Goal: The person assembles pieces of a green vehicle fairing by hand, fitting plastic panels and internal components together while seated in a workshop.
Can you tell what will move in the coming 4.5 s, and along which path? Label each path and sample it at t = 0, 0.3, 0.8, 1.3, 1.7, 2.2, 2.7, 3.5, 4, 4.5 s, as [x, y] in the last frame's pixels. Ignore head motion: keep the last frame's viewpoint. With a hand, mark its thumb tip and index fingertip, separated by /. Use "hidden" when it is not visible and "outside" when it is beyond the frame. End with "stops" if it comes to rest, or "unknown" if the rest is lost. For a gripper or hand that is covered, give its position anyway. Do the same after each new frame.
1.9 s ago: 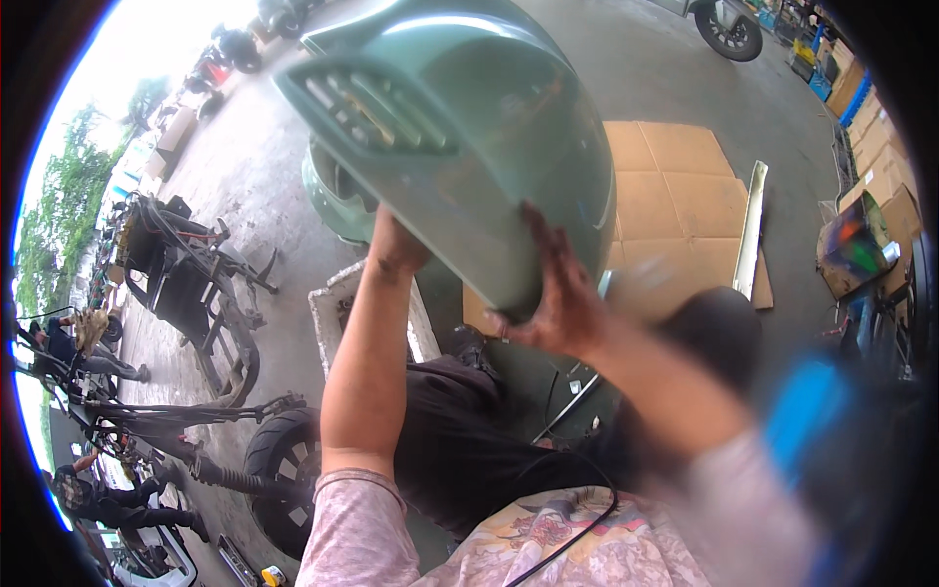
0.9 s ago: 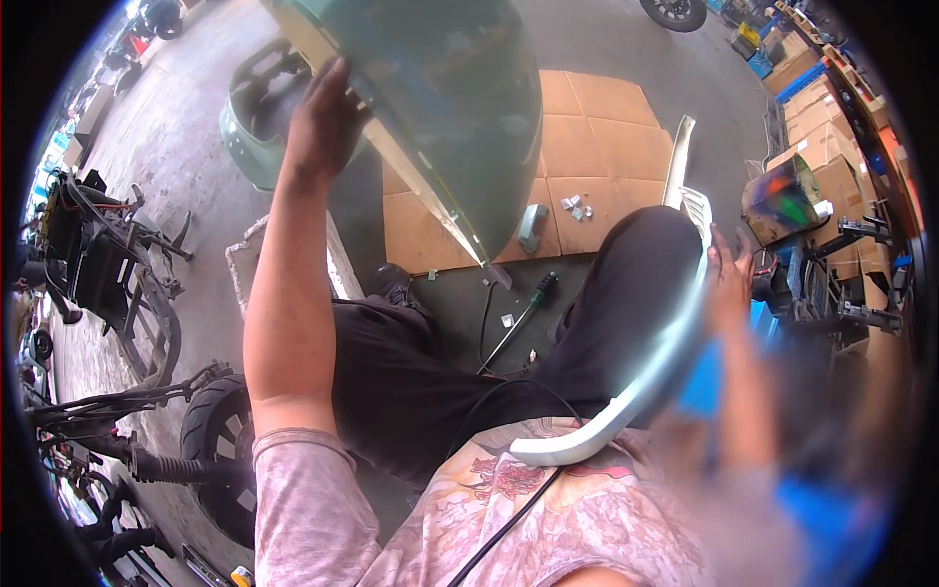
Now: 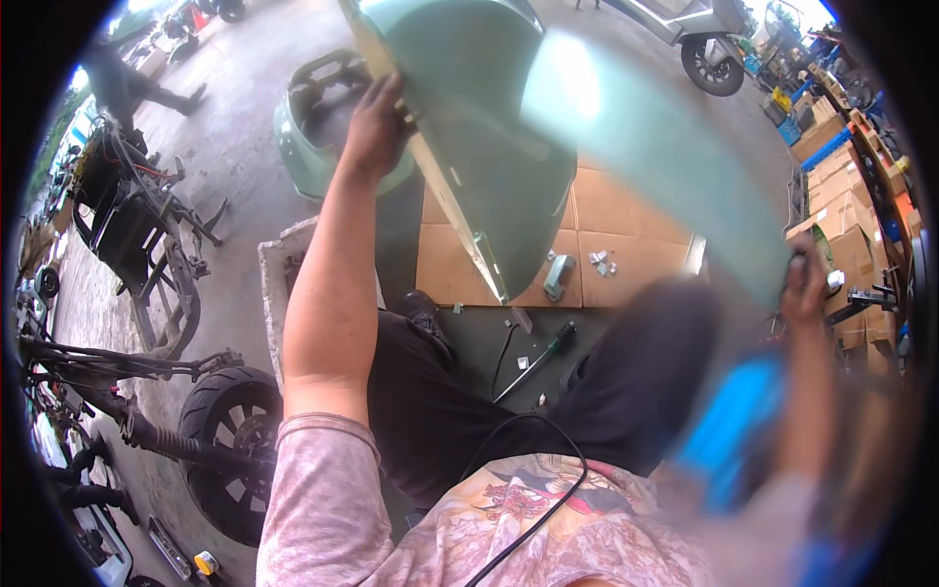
large green rear fairing shell: [481, 139] [484, 114] [481, 97] [490, 82] [496, 91] [470, 104] [461, 93] [468, 100] [453, 145] [442, 124]
long green vented trim strip: [668, 169] [728, 95] [418, 147] [428, 117] [433, 114] [397, 172] [345, 184] [353, 192] [379, 199] [366, 184]
left hand: [399, 79]/[413, 70] [394, 79]/[412, 69] [400, 108]/[414, 105] [379, 85]/[426, 77] [426, 90]/[426, 89] [367, 117]/[388, 107] [291, 144]/[327, 124] [278, 137]/[322, 110] [306, 138]/[351, 113] [302, 136]/[342, 115]
right hand: [792, 256]/[789, 246] [746, 111]/[746, 76] [459, 206]/[472, 158] [444, 225]/[493, 154] [453, 226]/[485, 154] [527, 115]/[568, 63] [506, 117]/[554, 74] [508, 118]/[558, 70] [515, 110]/[554, 71] [508, 118]/[552, 72]

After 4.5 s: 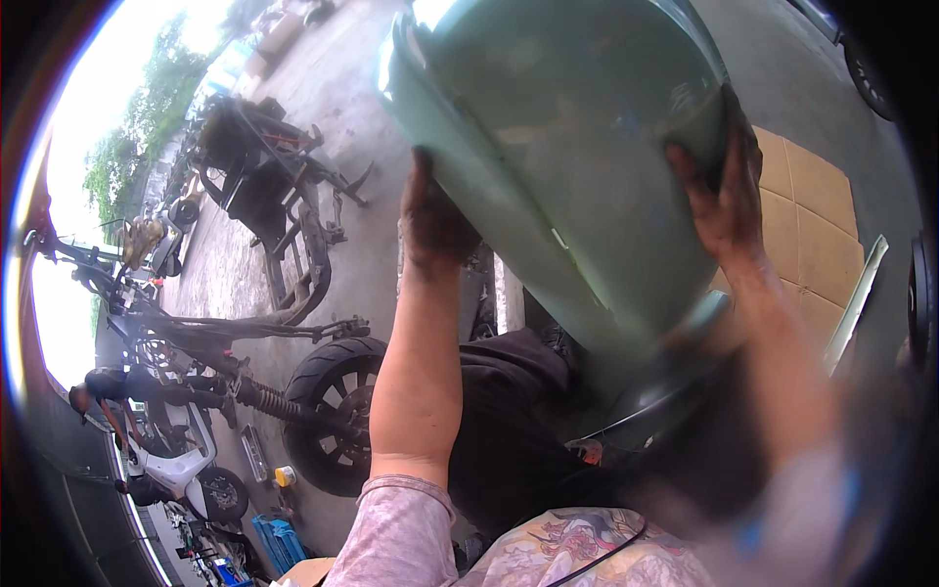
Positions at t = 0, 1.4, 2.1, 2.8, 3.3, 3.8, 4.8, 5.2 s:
large green rear fairing shell: [587, 147] [564, 117] [555, 122] [575, 190] [601, 214] [635, 203] [627, 197] [624, 195]
long green vented trim strip: [491, 213] [448, 224] [443, 222] [429, 248] [439, 247] [460, 210] [452, 221] [486, 245]
left hand: [410, 154]/[460, 126] [347, 98]/[377, 88] [338, 101]/[370, 97] [341, 104]/[359, 101] [329, 94]/[350, 93] [365, 40]/[384, 46] [351, 72]/[381, 75] [382, 118]/[408, 109]
right hand: [673, 149]/[731, 89] [655, 187]/[714, 114] [649, 200]/[713, 124] [638, 207]/[708, 113] [639, 203]/[707, 111] [669, 182]/[726, 116] unknown

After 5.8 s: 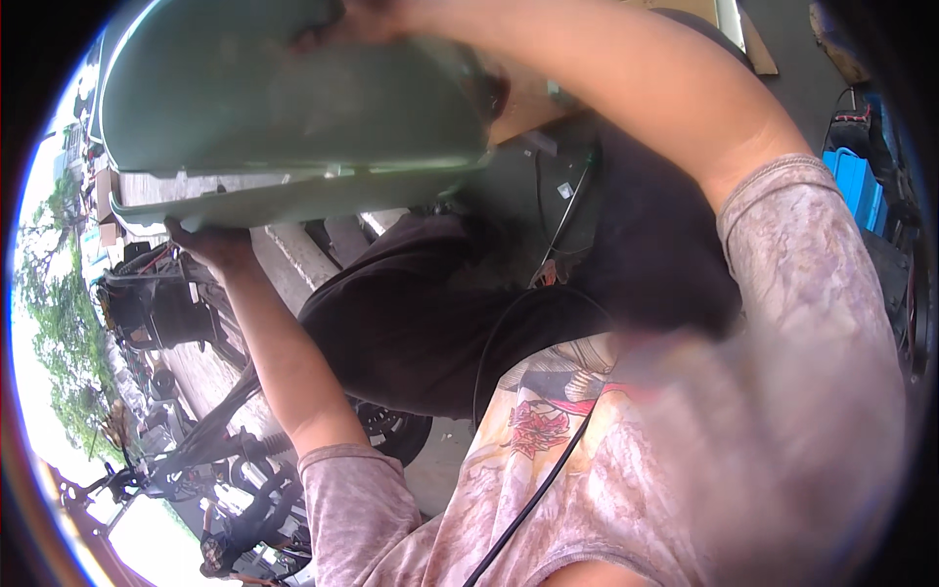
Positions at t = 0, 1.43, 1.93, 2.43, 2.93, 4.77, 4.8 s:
large green rear fairing shell: [286, 88] [319, 129] [317, 93] [304, 82] [295, 92] [374, 52] [374, 51]
long green vented trim strip: [293, 203] [318, 214] [317, 225] [305, 255] [297, 242] [325, 166] [321, 169]
left hand: [171, 213]/[192, 187] [199, 245]/[216, 209] [194, 281]/[207, 243] [206, 314]/[208, 268] [171, 300]/[181, 260] [159, 216]/[173, 168] [158, 217]/[171, 170]
right hand: [302, 42]/outside [290, 39]/outside [286, 40]/outside [294, 33]/outside [291, 39]/outside outside outside

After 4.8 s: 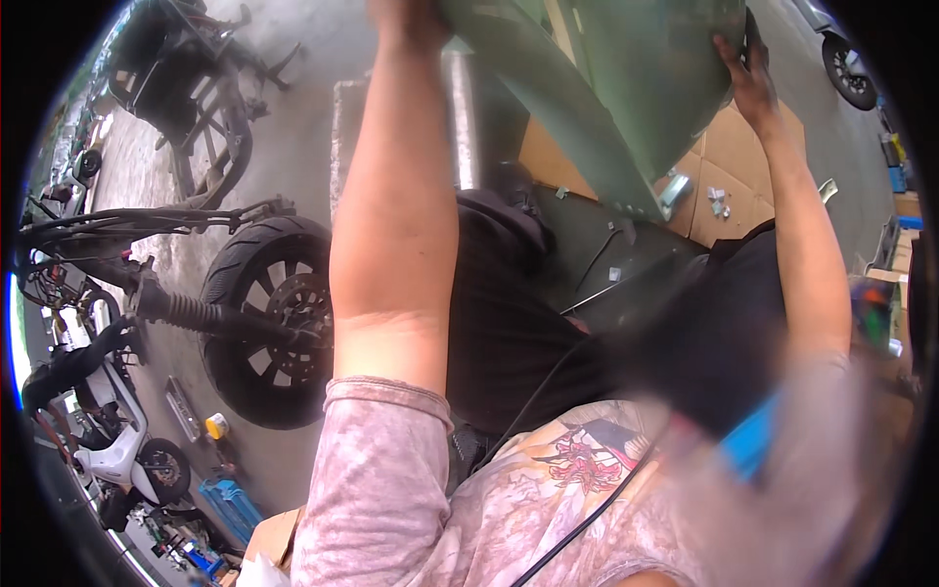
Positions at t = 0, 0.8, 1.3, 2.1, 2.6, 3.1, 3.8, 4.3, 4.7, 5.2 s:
large green rear fairing shell: [646, 70] [615, 46] [614, 34] [604, 25] [611, 11] [612, 11] [608, 3] stops
long green vented trim strip: [550, 91] [460, 89] [448, 102] [499, 73] [500, 91] [492, 79] [485, 59] stops
left hand: outside outside outside outside outside/[452, 16] outside outside outside outside outside
right hand: [710, 34]/[743, 10] [692, 32]/[738, 5] [691, 33]/[731, 6] [686, 32]/[734, 10] [670, 33]/[724, 4] [674, 30]/[726, 7] unknown

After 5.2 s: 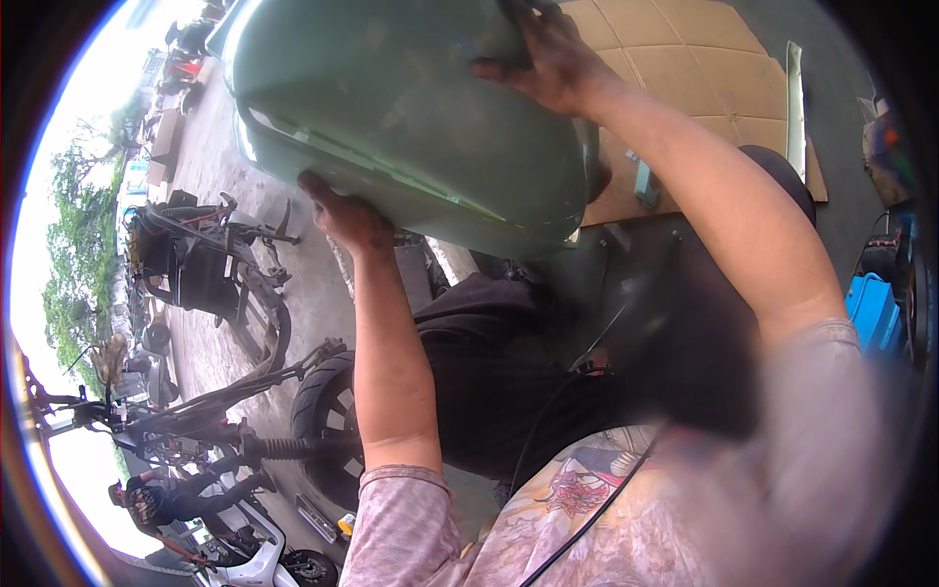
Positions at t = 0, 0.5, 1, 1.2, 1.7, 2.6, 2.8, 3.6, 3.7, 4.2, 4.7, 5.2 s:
large green rear fairing shell: [411, 95] [420, 94] [421, 72] [427, 50] [393, 36] [393, 33] [392, 49] [404, 137] [389, 150] [388, 159] [387, 111] outside
long green vented trim strip: [384, 198] [356, 227] [378, 232] [403, 200] [408, 204] [372, 156] hidden [727, 79] [731, 83] [746, 78] [706, 64] [706, 64]
left hand: [298, 181]/[326, 159] [245, 185]/[272, 168] [232, 196]/[269, 167] [247, 180]/[289, 139] [267, 180]/[295, 147] [281, 163]/[309, 121] [302, 149]/[319, 128] [247, 196]/[259, 189] [236, 210]/[254, 197] [229, 210]/[253, 198] [279, 175]/[284, 171] [395, 45]/[388, 60]
right hand: [478, 69]/outside [483, 67]/outside [468, 78]/outside [466, 84]/[499, 1] [477, 91]/[496, 2] [436, 182]/[456, 161] outside [710, 77]/[710, 83] [711, 77]/[711, 82] [740, 109]/[737, 118] [771, 150]/[787, 137] outside

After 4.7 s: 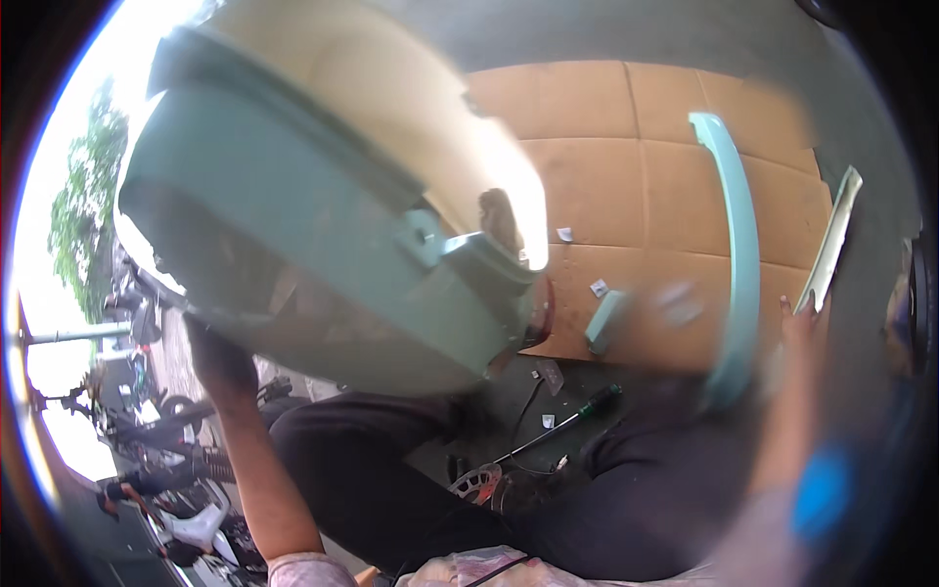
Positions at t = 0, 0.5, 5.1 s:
large green rear fairing shell: [315, 220] [312, 149] hidden
green front fairing with cutout and lettering: hidden [200, 277] [320, 167]
left hand: [201, 311]/[212, 290] [233, 270]/[254, 246] [283, 226]/[270, 217]
right hand: [785, 297]/[812, 286] outside unknown

